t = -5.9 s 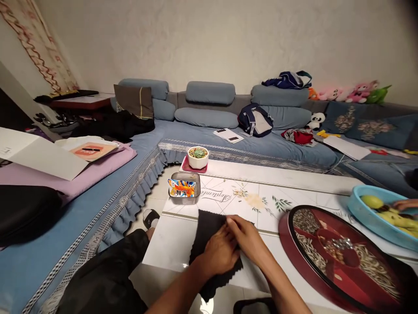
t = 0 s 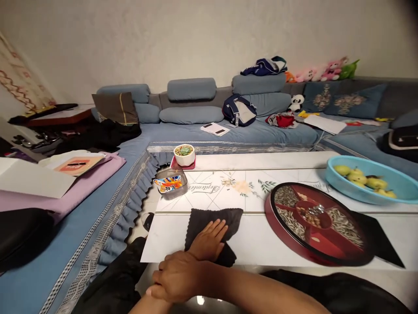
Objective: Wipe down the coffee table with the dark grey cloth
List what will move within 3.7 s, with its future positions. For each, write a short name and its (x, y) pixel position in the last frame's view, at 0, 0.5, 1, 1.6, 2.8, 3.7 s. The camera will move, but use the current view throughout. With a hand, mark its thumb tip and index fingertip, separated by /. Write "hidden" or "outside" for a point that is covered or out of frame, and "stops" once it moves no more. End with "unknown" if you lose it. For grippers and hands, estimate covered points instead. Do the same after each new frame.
dark grey cloth: (212, 231) (214, 229) (211, 240) (234, 221) (206, 232) (226, 250)
left hand: (221, 245)/(228, 227) (227, 234)/(233, 218) (219, 256)/(233, 240) (244, 224)/(254, 212) (216, 216)/(219, 206) (233, 267)/(240, 251)
right hand: (146, 304)/(160, 284) (157, 304)/(164, 294) (228, 313)/(238, 306) (254, 261)/(260, 265) (255, 270)/(263, 270) (256, 269)/(263, 272)

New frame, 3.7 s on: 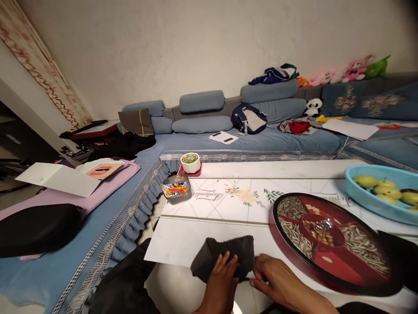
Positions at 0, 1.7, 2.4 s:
dark grey cloth: (224, 258) (240, 187) (219, 197)
left hand: (230, 277)/(238, 261) (245, 181)/(250, 179) (227, 199)/(225, 187)
right hand: (253, 282)/(261, 285) (254, 283)/(254, 282) (253, 293)/(256, 284)

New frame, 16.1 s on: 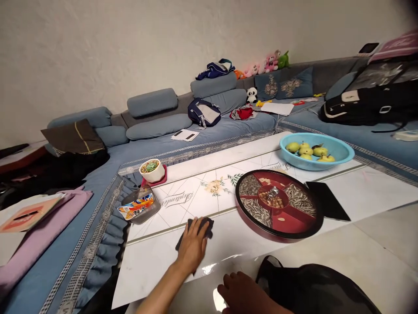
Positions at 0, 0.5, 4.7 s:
dark grey cloth: (195, 235) (193, 253) (198, 224)
left hand: (200, 237)/(208, 222) (197, 257)/(205, 239) (205, 226)/(201, 210)
right hand: outside/(223, 297) outside/(231, 305) unknown

